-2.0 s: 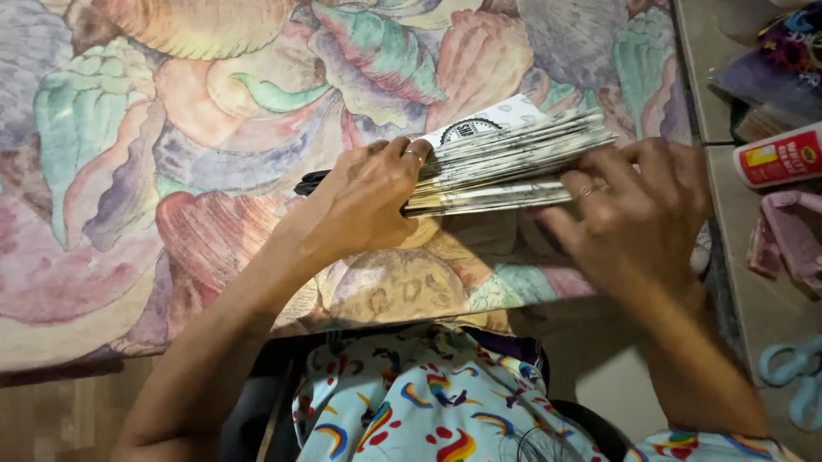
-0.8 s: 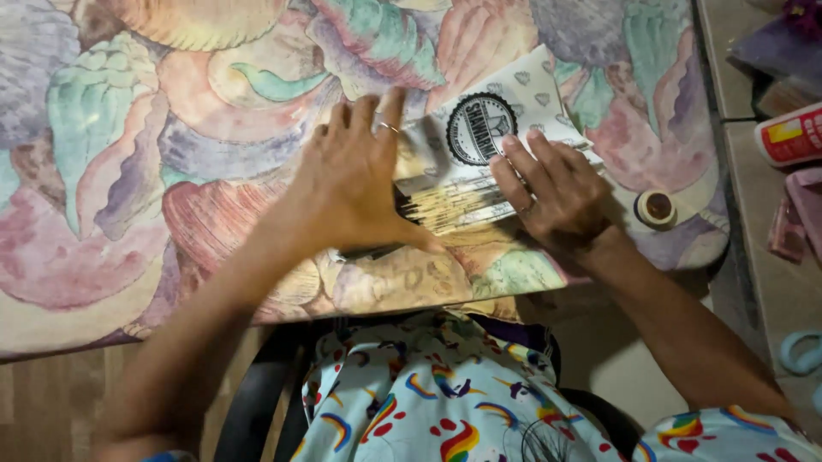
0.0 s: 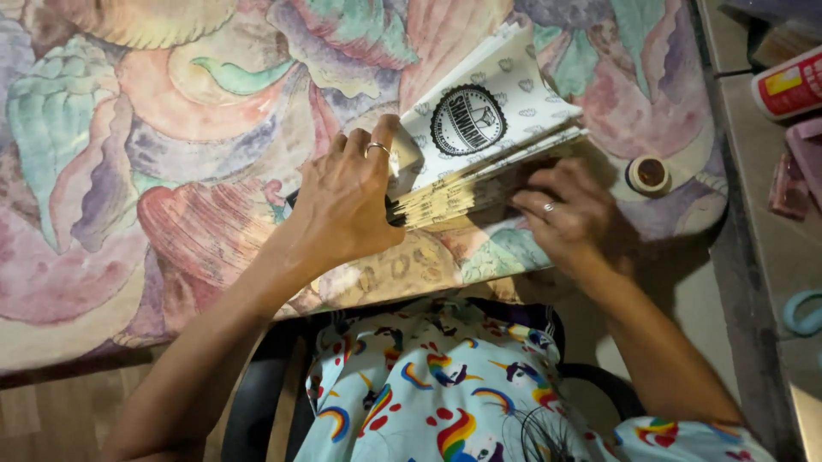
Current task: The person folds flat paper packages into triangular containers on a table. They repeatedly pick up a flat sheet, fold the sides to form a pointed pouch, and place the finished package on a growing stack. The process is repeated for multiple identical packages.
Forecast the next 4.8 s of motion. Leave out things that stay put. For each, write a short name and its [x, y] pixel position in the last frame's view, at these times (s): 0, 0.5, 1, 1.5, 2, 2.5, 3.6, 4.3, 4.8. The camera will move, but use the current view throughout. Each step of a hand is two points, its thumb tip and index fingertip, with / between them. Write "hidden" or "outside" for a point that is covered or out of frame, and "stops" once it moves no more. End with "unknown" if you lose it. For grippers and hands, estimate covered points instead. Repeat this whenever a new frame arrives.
thick stack of shawarma paper sleeves: [450, 154] [450, 154] [452, 152] [455, 155] [452, 175] [446, 180] [452, 185] [441, 139] outside
left hand: [386, 224]/[384, 112] [405, 230]/[380, 119] [407, 231]/[377, 127] [397, 224]/[388, 126] [405, 241]/[408, 133] [391, 236]/[403, 133] [392, 243]/[394, 153] [359, 173]/[383, 76] [370, 53]/outside
right hand: [522, 195]/[519, 196] [501, 200]/[493, 195] [509, 199]/[502, 186] [495, 183]/[518, 173] [505, 253]/[423, 103] [511, 245]/[416, 125] [488, 179]/[464, 111] [495, 141]/[466, 89] outside

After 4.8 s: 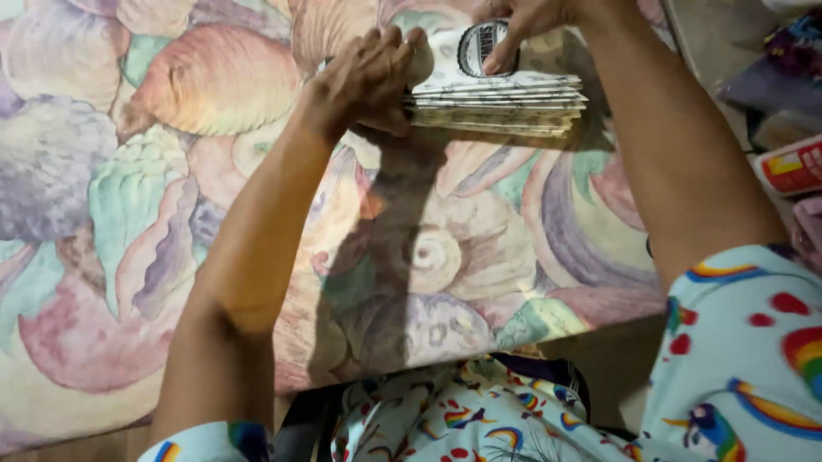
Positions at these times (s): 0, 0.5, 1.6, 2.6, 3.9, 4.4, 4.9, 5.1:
thick stack of shawarma paper sleeves: [460, 80] [470, 61] [446, 59] [458, 64] stops
small bunch of shawarma paper sleeves: hidden hidden hidden [489, 140] [475, 227] [444, 240] [210, 241] [406, 239]
white and black shawarma paper sleeve: hidden hidden hidden hidden hidden [553, 212] [536, 187] [536, 187]
left hand: [408, 127]/[419, 27] [438, 139]/outside [411, 52]/[390, 21] [440, 219]/[429, 105] [427, 259]/[429, 203] [384, 295]/[386, 218] [225, 331]/[198, 256] [347, 309]/[337, 232]
right hand: [489, 70]/[471, 43] [495, 18]/outside [483, 70]/[483, 22] [541, 156]/[518, 134] [568, 222]/[578, 202] [570, 215]/[580, 199] [632, 202]/[629, 189] [572, 211]/[566, 200]

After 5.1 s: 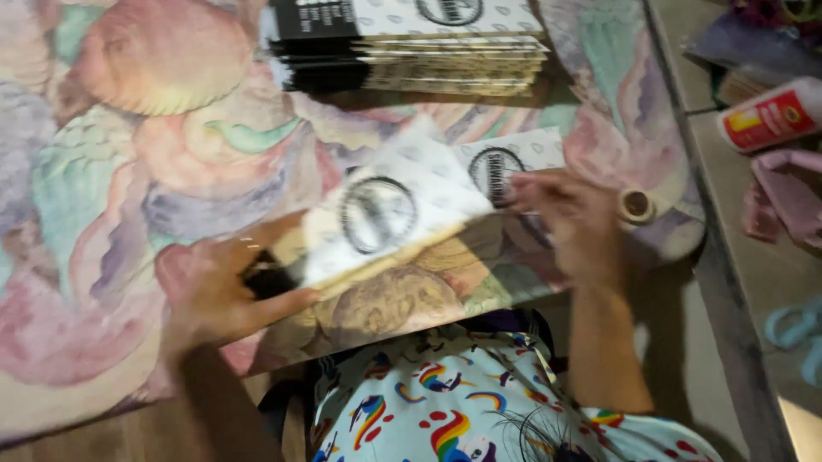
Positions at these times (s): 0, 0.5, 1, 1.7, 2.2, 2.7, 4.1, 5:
small bunch of shawarma paper sleeves: [366, 225] [400, 254] [405, 237] [369, 242] [203, 230] [479, 141] [478, 158] [478, 157]
white and black shawarma paper sleeve: hidden hidden hidden [471, 202] [452, 163] [485, 185] [485, 194] [484, 198]
left hand: [310, 298]/[294, 222] [346, 319]/[342, 236] [342, 301]/[331, 220] [297, 309]/[297, 236] [168, 299]/[144, 232] [429, 178]/[427, 115] [437, 178]/[437, 134] [437, 183]/[436, 140]
right hand: [527, 188]/[522, 176] [491, 232]/[493, 208] [510, 198]/[512, 181] [552, 157]/[549, 158] [578, 165]/[579, 154] [562, 207]/[559, 197] [553, 204]/[554, 202] [551, 207]/[551, 204]

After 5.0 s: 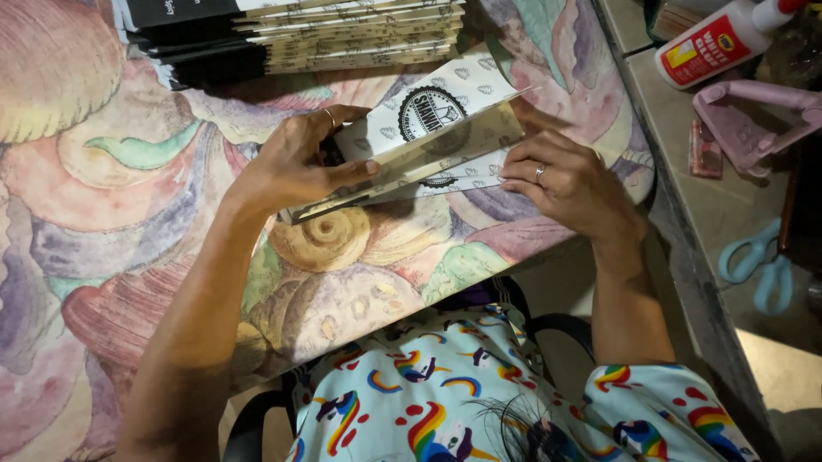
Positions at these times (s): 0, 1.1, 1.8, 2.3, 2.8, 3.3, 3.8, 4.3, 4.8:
small bunch of shawarma paper sleeves: [414, 139] [415, 137] [411, 133] [409, 132] [335, 64] [361, 139] [381, 189] [358, 216] [9, 319]
white and black shawarma paper sleeve: [430, 180] [432, 178] [430, 174] [430, 174] [380, 156] [407, 176] [407, 176] [407, 176] hidden
white and black shawarma paper sleeve: hidden hidden hidden hidden hidden hidden hidden [470, 165] [413, 158]
left hand: [372, 174]/[365, 125] [369, 168]/[363, 119] [364, 163]/[359, 114] [364, 175]/[361, 125] [251, 170]/[257, 86] [284, 232]/[241, 220] [322, 272]/[310, 179] [298, 300]/[282, 208] [120, 405]/[60, 332]
right hand: [500, 180]/[500, 177] [513, 166]/[509, 177] [550, 178]/[529, 186] [514, 192]/[517, 187] [417, 208]/[395, 113] [455, 148]/[454, 98] [483, 143]/[493, 112] [483, 159]/[481, 127] [531, 134]/[525, 120]

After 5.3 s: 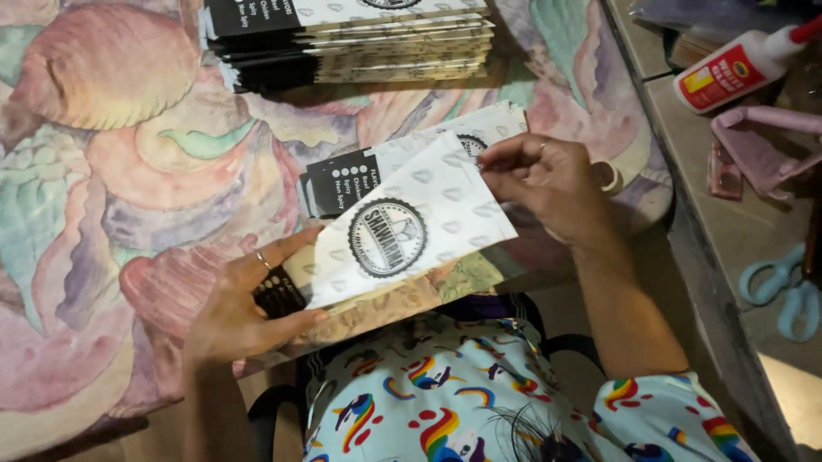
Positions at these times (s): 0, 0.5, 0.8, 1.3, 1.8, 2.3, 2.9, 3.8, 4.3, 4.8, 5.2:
small bunch of shawarma paper sleeves: [379, 244] [386, 255] [371, 258] [158, 304] [379, 265] [367, 272] [347, 277] [352, 276] [357, 276] [350, 282] [295, 290]
white and black shawarma paper sleeve: hidden [501, 211] [497, 201] [423, 172] [409, 161] [409, 161] [409, 161] hidden hidden hidden hidden
white and black shawarma paper sleeve: hidden hidden hidden hidden hidden [469, 214] [457, 209] [382, 160] stops
white and black shawarma paper sleeve: hidden hidden hidden hidden hidden hidden hidden [467, 207] [476, 214] [471, 210] [440, 202]
left hand: [319, 315]/[312, 232] [331, 326]/[325, 236] [315, 330]/[304, 248] [164, 405]/[111, 329] [323, 341]/[313, 255] [315, 345]/[301, 262] [294, 352]/[276, 273] [296, 353]/[279, 274] [304, 353]/[288, 268] [294, 351]/[282, 275] [237, 360]/[226, 300]
right hand: [484, 178]/[484, 159] [486, 199]/[484, 170] [507, 178]/[495, 161] [537, 135]/[534, 121] [469, 201]/[470, 182] [483, 190]/[477, 167] [517, 164]/[505, 157] [476, 181]/[472, 162] [480, 185]/[476, 166] [478, 178]/[477, 164] [532, 144]/[523, 124]

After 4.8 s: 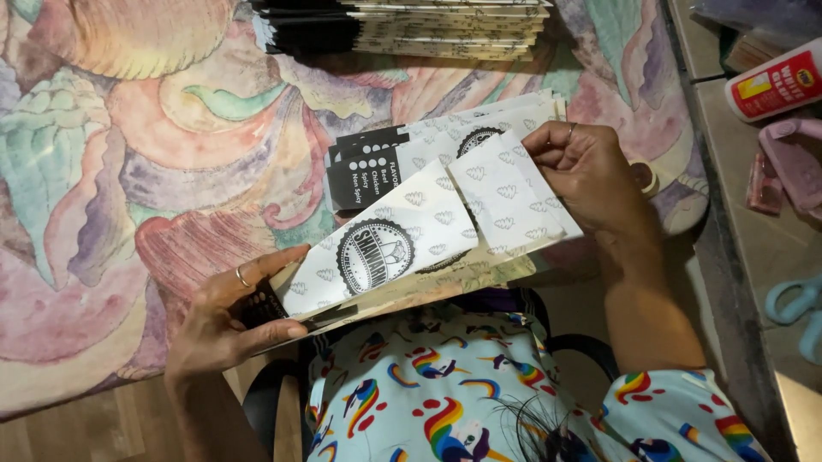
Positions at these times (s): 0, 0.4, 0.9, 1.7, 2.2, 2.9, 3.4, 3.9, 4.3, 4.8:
small bunch of shawarma paper sleeves: [366, 266] [308, 269] [192, 244] [205, 245] stops
white and black shawarma paper sleeve: [495, 203] [462, 192] [449, 158] [446, 148] [447, 141] [447, 141] [450, 143] stops
left hand: [306, 332]/[299, 253] [246, 335]/[240, 273] [187, 337]/[113, 253] [396, 189]/[420, 111] [437, 180]/[425, 108] [432, 180]/[413, 111] [407, 189]/[415, 180] [405, 185]/[413, 188] [406, 183]/[412, 187] [423, 210]/[430, 191]
right hand: [510, 170]/[510, 155] [568, 139]/[562, 117] [588, 124]/[583, 103] [496, 195]/[470, 116] [474, 167]/[457, 103] [438, 186]/[430, 125] [487, 180]/[486, 168] [488, 177]/[488, 179] [488, 178]/[488, 181] [463, 173]/[473, 163]

